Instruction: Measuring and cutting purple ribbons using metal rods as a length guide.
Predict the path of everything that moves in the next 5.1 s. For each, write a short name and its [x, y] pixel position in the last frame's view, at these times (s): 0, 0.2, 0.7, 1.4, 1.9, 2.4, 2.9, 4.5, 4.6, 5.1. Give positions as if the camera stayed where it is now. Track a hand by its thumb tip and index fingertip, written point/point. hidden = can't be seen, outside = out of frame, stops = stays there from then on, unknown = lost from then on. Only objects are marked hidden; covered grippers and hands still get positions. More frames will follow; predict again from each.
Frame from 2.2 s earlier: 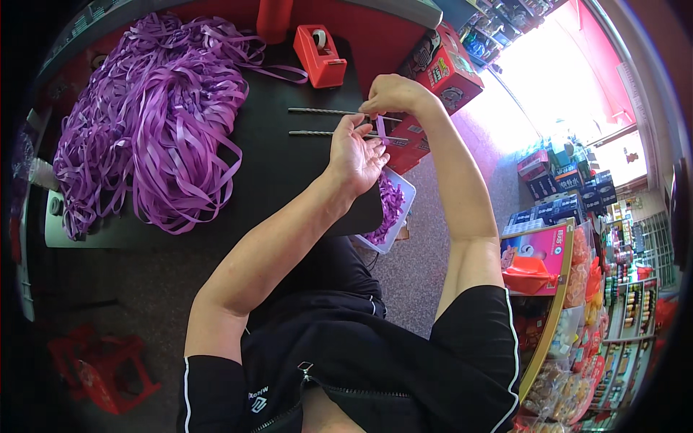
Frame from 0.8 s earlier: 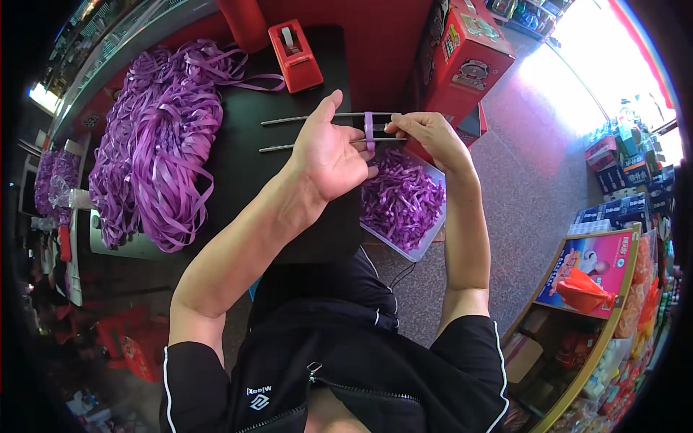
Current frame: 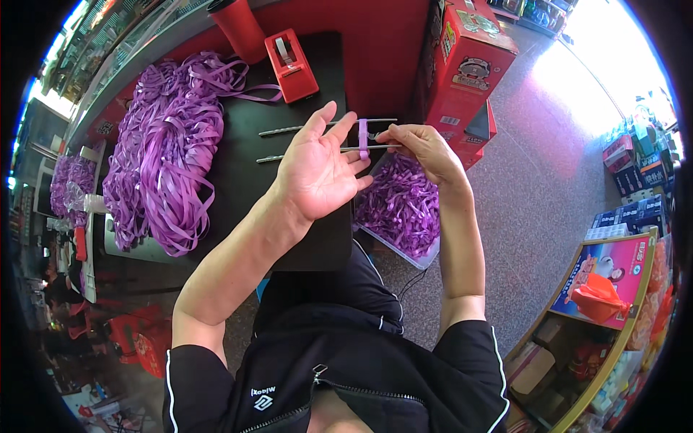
left hand: [333, 105]/[375, 123] [323, 109]/[362, 117] [322, 111]/[370, 123] [325, 105]/[372, 137] [329, 104]/[368, 143] [326, 107]/[369, 143] unknown
right hand: [395, 125]/[381, 139] [389, 128]/[381, 131] [388, 129]/[380, 134] [388, 130]/[379, 136] [391, 135]/[378, 146] [364, 142]/[349, 136] [367, 143]/[358, 141] [378, 148]/[372, 151] [371, 149]/[364, 152] [362, 145]/[357, 143]

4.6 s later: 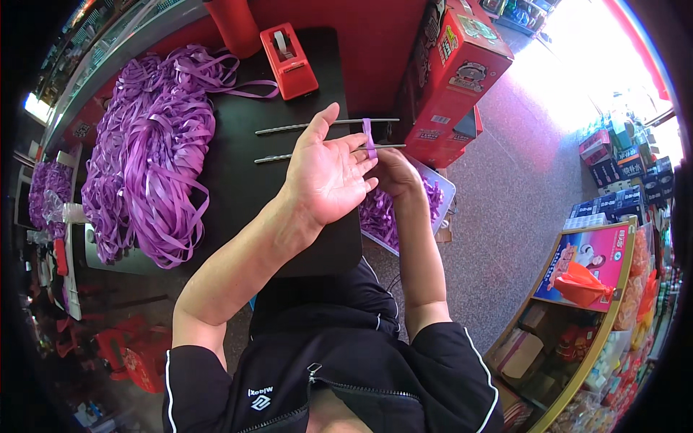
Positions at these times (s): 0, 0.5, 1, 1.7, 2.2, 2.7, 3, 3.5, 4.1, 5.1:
left hand: [334, 106]/[373, 141] [323, 111]/[359, 132] [325, 115]/[370, 127] [339, 118]/[378, 142] [350, 122]/[375, 142] [349, 116]/[375, 140] [342, 118]/[378, 141] [344, 121]/[396, 146] [348, 131]/[404, 153] [349, 147]/[363, 176]
right hand: [370, 147]/[362, 150] [361, 143]/[355, 141] [345, 134]/[339, 136] [345, 138]/[338, 138] [340, 138]/[333, 137] [336, 139]/[328, 137] [394, 134]/[385, 131] [382, 119]/[386, 114] [375, 115]/[382, 112] [362, 142]/[367, 117]

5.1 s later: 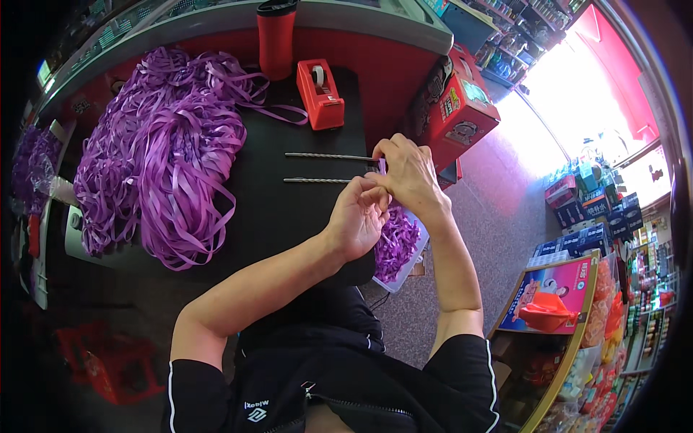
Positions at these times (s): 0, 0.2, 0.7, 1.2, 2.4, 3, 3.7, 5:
left hand: [366, 179]/[379, 204] [364, 179]/[373, 206] [362, 180]/[361, 210] [363, 180]/[379, 199] [360, 181]/[376, 204] stops
right hand: [376, 177]/[382, 157] [370, 176]/[377, 156] [377, 170]/[381, 155] [390, 163]/[392, 153] [380, 176]/[376, 173] [377, 170]/[373, 177] [378, 177]/[392, 172] [394, 172]/[396, 176]

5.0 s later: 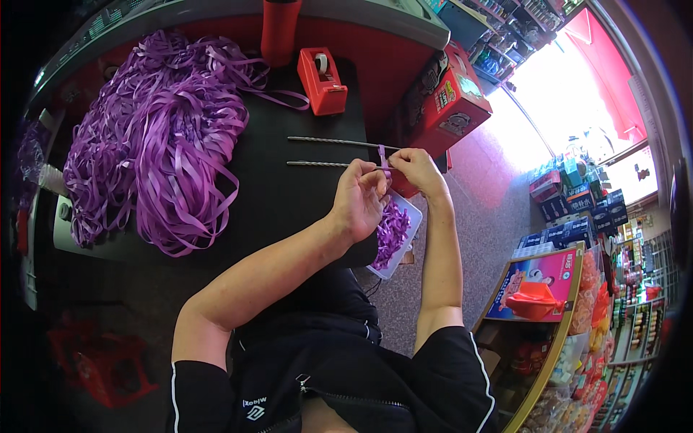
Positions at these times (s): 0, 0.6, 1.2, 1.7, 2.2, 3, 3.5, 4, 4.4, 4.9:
purple ribbon: [384, 161] [384, 161] [422, 186] hidden hidden hidden hidden hidden hidden hidden
purple ribbon: hidden hidden hidden hidden hidden hidden [204, 121] [130, 126] [429, 283] [428, 233]
left hand: [368, 163]/[375, 190] [354, 180]/[355, 170] [319, 300]/[340, 270] [285, 292]/[297, 274] [290, 282]/[300, 270] [286, 281]/[300, 268] [286, 280]/[299, 268] [284, 278]/[296, 267] [283, 283]/[291, 269] [417, 261]/[419, 239]
right hand: [391, 159]/[392, 163] [397, 139]/[397, 135] [422, 175]/[420, 176] [450, 134]/[450, 125] [209, 114]/[208, 110] [215, 101]/[221, 103] [203, 116]/[219, 106] [166, 83]/[166, 95] [517, 226]/[512, 228] [447, 234]/[438, 232]

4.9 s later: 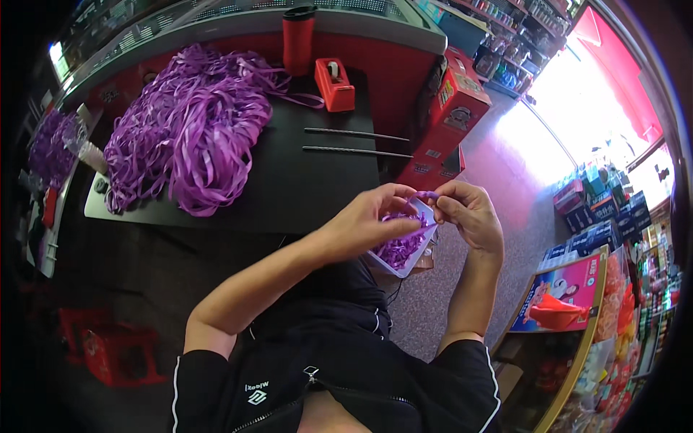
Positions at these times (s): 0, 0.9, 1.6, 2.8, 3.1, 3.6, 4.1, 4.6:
purple ribbon: [426, 198] [407, 148] [389, 154] [389, 158] [386, 168] [375, 184] [379, 188] [384, 200]
left hand: [415, 221]/[418, 204] [388, 123]/[390, 118] [392, 137]/[393, 130] [390, 140]/[387, 139] stops
right hand: [445, 199]/[437, 200] [407, 153]/[407, 152] [390, 154]/[390, 152] [388, 154]/[388, 150] [378, 179]/[381, 176] [366, 216]/[367, 214] [373, 242]/[376, 237] [380, 271]/[381, 267]

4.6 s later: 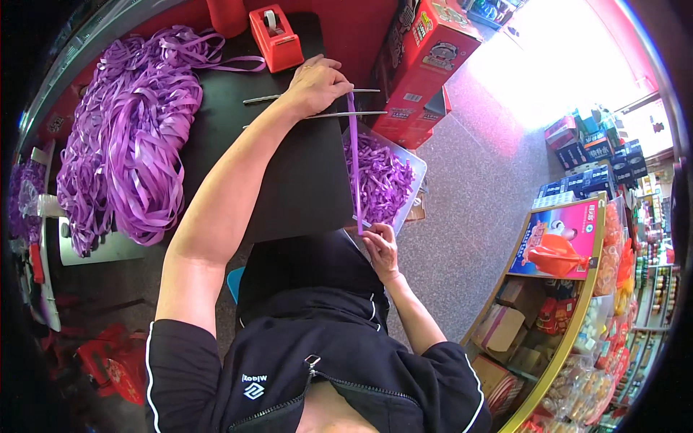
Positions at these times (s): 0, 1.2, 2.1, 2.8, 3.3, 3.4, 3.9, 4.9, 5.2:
purple ribbon: [355, 162] [391, 181] [356, 48] [358, 116] [365, 146] [365, 141] [361, 89] [358, 108] [358, 109]
left hand: [348, 87]/[345, 86] [357, 88]/[352, 85] [345, 97]/[350, 93] stops
right hand: [363, 241]/[363, 236] [419, 270]/[427, 252] outside [358, 111]/[351, 104] [412, 195]/[392, 176] [420, 190]/[397, 169] [408, 41]/[382, 23] [390, 135]/[375, 122] [388, 135]/[369, 127]

